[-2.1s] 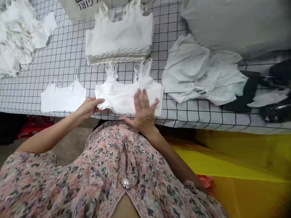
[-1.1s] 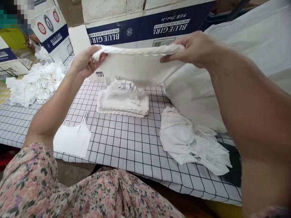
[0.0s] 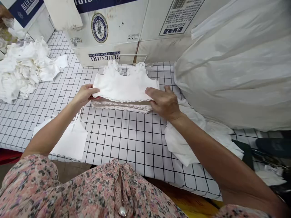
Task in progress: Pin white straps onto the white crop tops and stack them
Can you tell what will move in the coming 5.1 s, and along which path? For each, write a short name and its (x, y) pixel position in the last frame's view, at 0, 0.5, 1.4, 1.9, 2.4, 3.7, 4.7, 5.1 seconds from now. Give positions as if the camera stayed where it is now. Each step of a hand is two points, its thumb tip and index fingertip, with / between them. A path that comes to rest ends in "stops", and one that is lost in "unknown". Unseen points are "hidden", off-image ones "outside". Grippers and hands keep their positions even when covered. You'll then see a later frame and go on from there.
small stack of white crop tops: (125, 87) (125, 91) (130, 92) stops
white crop top with straps: hidden hidden hidden (199, 133) (289, 139) (134, 128) (139, 134) (138, 147)
left hand: (102, 93)/(97, 92) (118, 91)/(114, 77) (106, 91)/(97, 76) (119, 122)/(121, 112) (149, 143)/(149, 130) (121, 129)/(126, 126) (120, 144)/(119, 143) (133, 149)/(123, 139)
right hand: (150, 100)/(142, 94) (115, 98)/(122, 81) (158, 95)/(162, 84) (183, 132)/(184, 129) outside (146, 132)/(144, 125) (165, 126)/(162, 123) (145, 153)/(149, 143)

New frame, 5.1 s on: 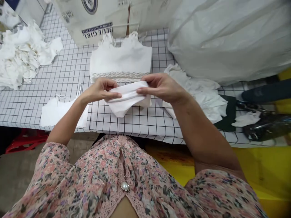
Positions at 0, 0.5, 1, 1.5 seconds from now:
white crop top with straps: (128, 98) (133, 103) (129, 112) (131, 110)
left hand: (124, 100)/(117, 97) (108, 90)/(103, 95) (126, 115)/(122, 113) (126, 115)/(127, 114)
right hand: (132, 97)/(138, 95) (158, 84)/(160, 88) (134, 120)/(140, 115) (155, 106)/(152, 106)

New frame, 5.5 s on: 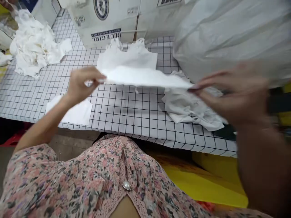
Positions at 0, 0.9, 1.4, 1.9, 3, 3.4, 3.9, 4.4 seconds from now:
white crop top with straps: (145, 78) (133, 120) (131, 120) (128, 119) (127, 121) (127, 122) (127, 121) (124, 119)
left hand: (102, 79)/(104, 81) (120, 124)/(119, 109) (111, 113)/(109, 110) (106, 109)/(103, 108) (115, 96)/(112, 96) (115, 99)/(114, 100) (114, 99)/(115, 101) (106, 86)/(112, 92)
right hand: (187, 87)/(192, 88) (154, 133)/(159, 117) (151, 117)/(153, 118) (148, 117)/(151, 116) (125, 97)/(123, 100) (114, 92)/(111, 92) (108, 72)/(112, 77) (114, 87)/(110, 87)

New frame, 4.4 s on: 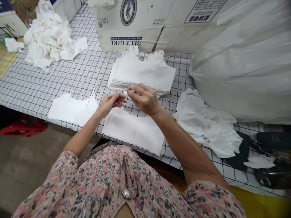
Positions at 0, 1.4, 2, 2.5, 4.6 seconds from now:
left hand: (120, 91)/(124, 99) (125, 122)/(123, 120) (128, 121)/(127, 122) (127, 121)/(127, 123) (119, 117)/(118, 117)
right hand: (129, 94)/(124, 93) (133, 117)/(132, 120) stops

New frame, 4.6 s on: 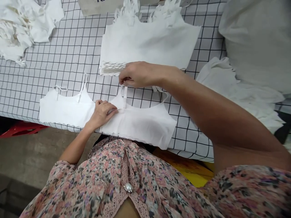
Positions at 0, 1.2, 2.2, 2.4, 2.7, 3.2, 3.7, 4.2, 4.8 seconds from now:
left hand: (117, 110)/(115, 110) (105, 127)/(106, 125) (117, 123)/(112, 106) (117, 119)/(117, 105) (141, 106)/(145, 102) (169, 88)/(161, 93) (190, 58)/(187, 63) (171, 90)/(184, 91) (172, 107)/(161, 108)

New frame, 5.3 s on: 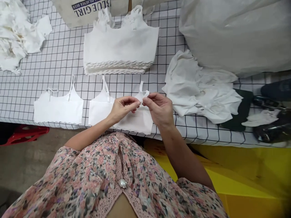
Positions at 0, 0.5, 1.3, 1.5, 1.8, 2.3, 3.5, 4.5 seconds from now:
white crop top with straps: (121, 116) (121, 116) (122, 114) (123, 115) (123, 115) (122, 115) (130, 119) (131, 117)
left hand: (145, 103)/(139, 105) (138, 107)/(138, 110) (135, 108)/(132, 104) (140, 105)/(137, 107) (138, 105)/(135, 104) (131, 108)/(130, 106) (136, 112)/(136, 113) (136, 113)/(137, 113)
right hand: (142, 99)/(144, 98) (138, 106)/(139, 107) (141, 103)/(140, 105) (138, 104)/(138, 105) (140, 101)/(141, 103) (139, 103)/(140, 105) (138, 110)/(138, 111) (137, 110)/(136, 110)

